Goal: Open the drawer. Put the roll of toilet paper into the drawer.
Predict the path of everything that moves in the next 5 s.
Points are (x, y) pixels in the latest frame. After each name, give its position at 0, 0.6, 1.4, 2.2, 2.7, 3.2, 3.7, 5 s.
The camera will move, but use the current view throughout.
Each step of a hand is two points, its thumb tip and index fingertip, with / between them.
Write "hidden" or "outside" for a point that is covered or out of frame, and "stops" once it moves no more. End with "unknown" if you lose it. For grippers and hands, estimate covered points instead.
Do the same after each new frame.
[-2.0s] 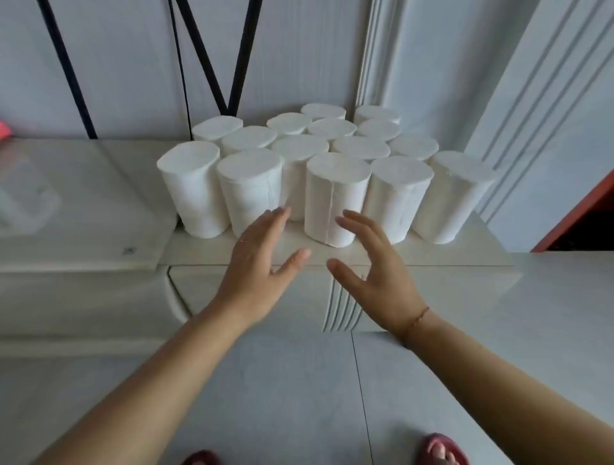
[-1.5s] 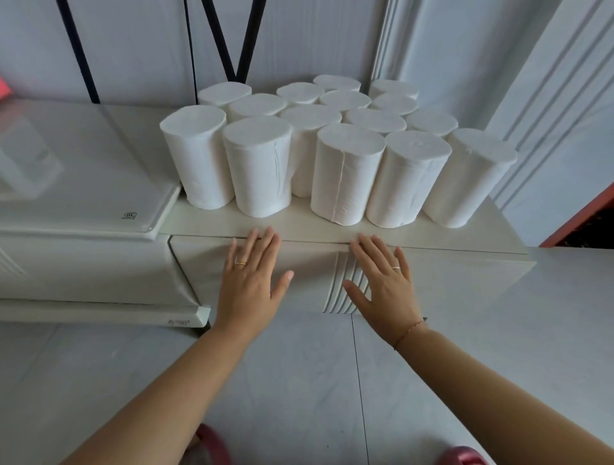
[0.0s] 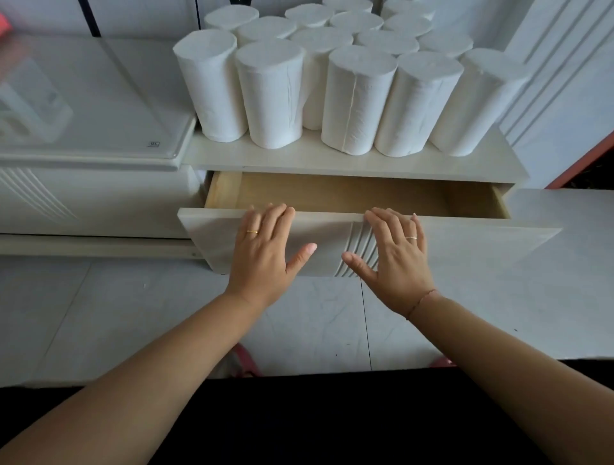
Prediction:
wooden drawer with white front: (357, 222) (361, 240) (365, 270) (353, 267) stops
white toilet paper roll: (272, 94) (272, 94) (272, 94) (272, 94) (274, 92) (267, 103) (286, 220) (261, 225)
left hand: (310, 238)/(287, 213) (312, 267)/(284, 266) (332, 312)/(285, 328) (257, 234)/(243, 203) (251, 241)/(228, 201) (251, 238)/(226, 199) (251, 238)/(224, 200) (250, 220)/(228, 183)
right hand: (342, 249)/(368, 213) (349, 276)/(370, 263) (361, 327)/(386, 324) (298, 205)/(319, 184) (251, 116)/(308, 85) (240, 126)/(284, 107) (276, 248)/(298, 193) (250, 230)/(271, 185)

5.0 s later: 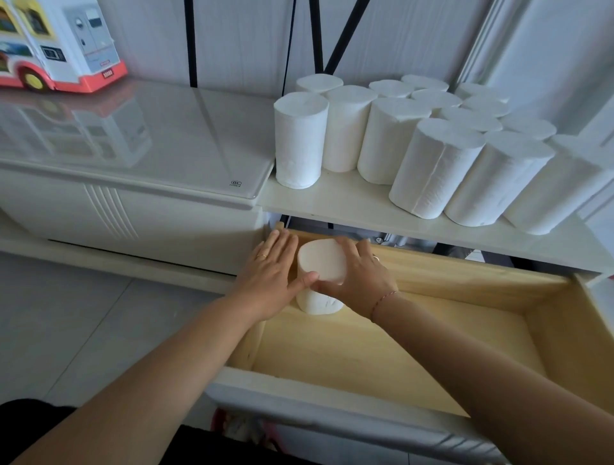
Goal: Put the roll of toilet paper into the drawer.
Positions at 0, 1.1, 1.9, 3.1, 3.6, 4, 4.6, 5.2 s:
white toilet paper roll: (321, 276) (309, 269) (319, 272) stops
white toilet paper roll: (435, 169) (435, 169) (428, 166) (401, 216) (369, 287) (371, 290) (352, 317) (307, 309)
left hand: (314, 270)/(294, 229) (305, 258)/(312, 231) (316, 271)/(313, 231) (316, 271)/(312, 232) (316, 271)/(312, 231) (317, 271)/(313, 231) (317, 272)/(312, 231) (304, 264)/(313, 235)
right hand: (310, 280)/(334, 237) (312, 258)/(324, 268) (411, 179)/(454, 171) (379, 245)/(390, 196) (355, 312)/(377, 257) (374, 309)/(369, 266) (355, 290)/(370, 308) (312, 297)/(316, 300)

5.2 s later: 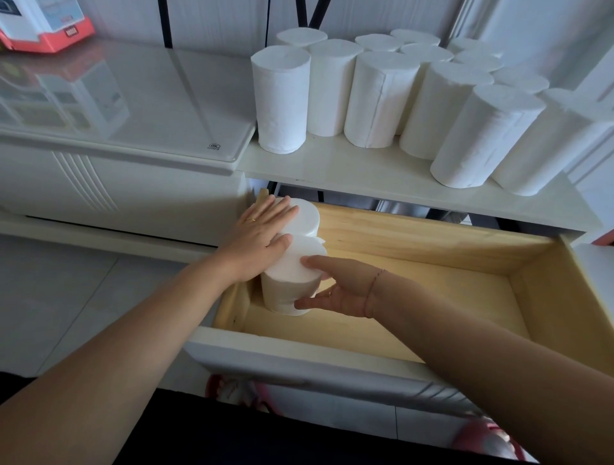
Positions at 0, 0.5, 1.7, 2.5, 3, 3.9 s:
white toilet paper roll: (485, 136) (485, 136) (469, 142) (366, 221) (343, 261) (346, 282)
left hand: (289, 229)/(297, 200) (291, 228)/(298, 201) (309, 240)/(308, 199) stops
right hand: (297, 262)/(303, 266) (283, 261)/(288, 269) (436, 153)/(486, 137) (348, 253)/(367, 203) (335, 290)/(351, 231) (346, 254)/(350, 250)

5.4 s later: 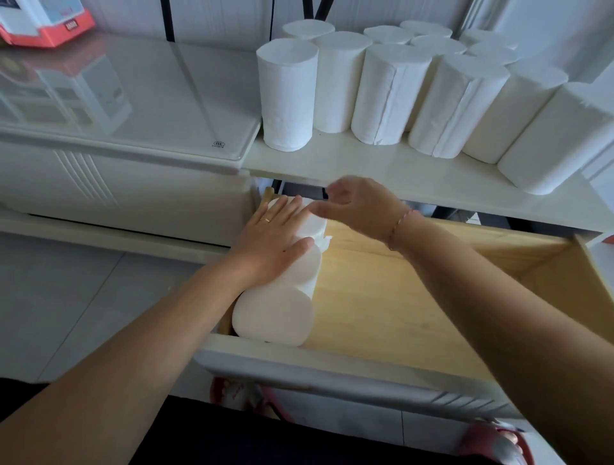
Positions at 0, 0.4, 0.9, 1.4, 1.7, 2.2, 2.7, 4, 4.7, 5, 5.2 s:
white toilet paper roll: (288, 94) (288, 94) (286, 94) (316, 130) (359, 182) (355, 255) (357, 257) (357, 259) (352, 245) stops
left hand: (309, 233)/(309, 198) (309, 234)/(308, 199) (309, 234)/(309, 197) (309, 237)/(309, 200) (312, 237)/(310, 200) (310, 236)/(310, 200) (308, 237)/(310, 200) (345, 242)/(339, 201) (351, 246)/(344, 202) (361, 240)/(359, 200) (358, 235)/(356, 197)
right hand: (306, 206)/(329, 206) (275, 122)/(323, 89) (262, 115)/(307, 77) (291, 162)/(316, 123) (333, 218)/(345, 174) (341, 282)/(361, 230) (347, 286)/(368, 233) (362, 240)/(365, 251) (361, 222)/(360, 243) (388, 177)/(399, 194) (377, 139)/(415, 121)

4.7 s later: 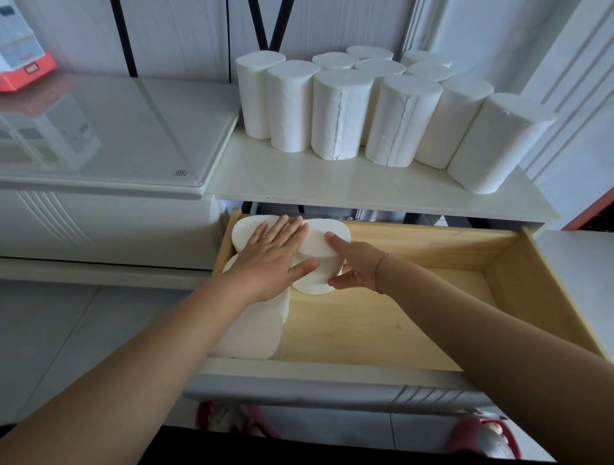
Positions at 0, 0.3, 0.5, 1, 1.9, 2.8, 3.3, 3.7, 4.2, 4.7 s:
white toilet paper roll: (339, 114) (339, 114) (339, 114) (339, 113) (337, 117) (386, 185) (378, 264) (379, 269) (379, 272) (373, 293)
left hand: (315, 257)/(307, 217) (324, 251)/(320, 213) stops
right hand: (325, 234)/(328, 254) (345, 190)/(358, 204) (332, 156)/(366, 136) (309, 127)/(369, 108) (305, 119)/(374, 97) (363, 210)/(400, 158) (368, 288)/(382, 232) (372, 299)/(389, 242) (398, 236)/(390, 240) (380, 271)/(389, 288)

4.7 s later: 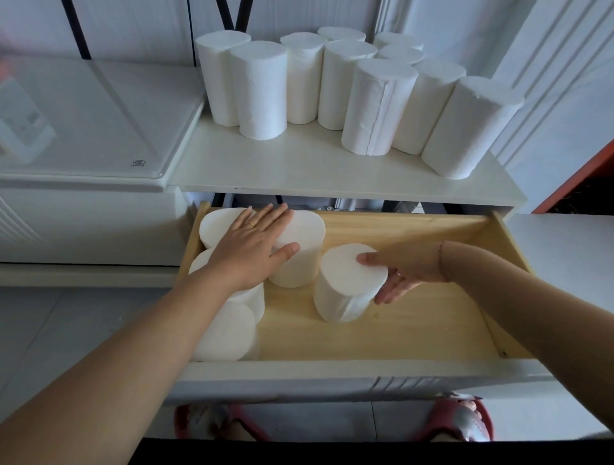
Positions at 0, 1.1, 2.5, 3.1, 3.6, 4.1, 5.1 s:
white toilet paper roll: (348, 283) (294, 291) stops
white toilet paper roll: (377, 106) (377, 106) (377, 100) (381, 166) (360, 247) (360, 254) (365, 319)
left hand: (294, 239)/(291, 202) (297, 239)/(291, 202) (324, 243)/(321, 205) (318, 240)/(315, 204) stops
right hand: (355, 260)/(365, 277) (303, 266)/(313, 291) (345, 110)/(402, 100) (350, 197)/(392, 154) (350, 276)/(368, 224) (355, 289)/(373, 228) (372, 304)/(374, 297)

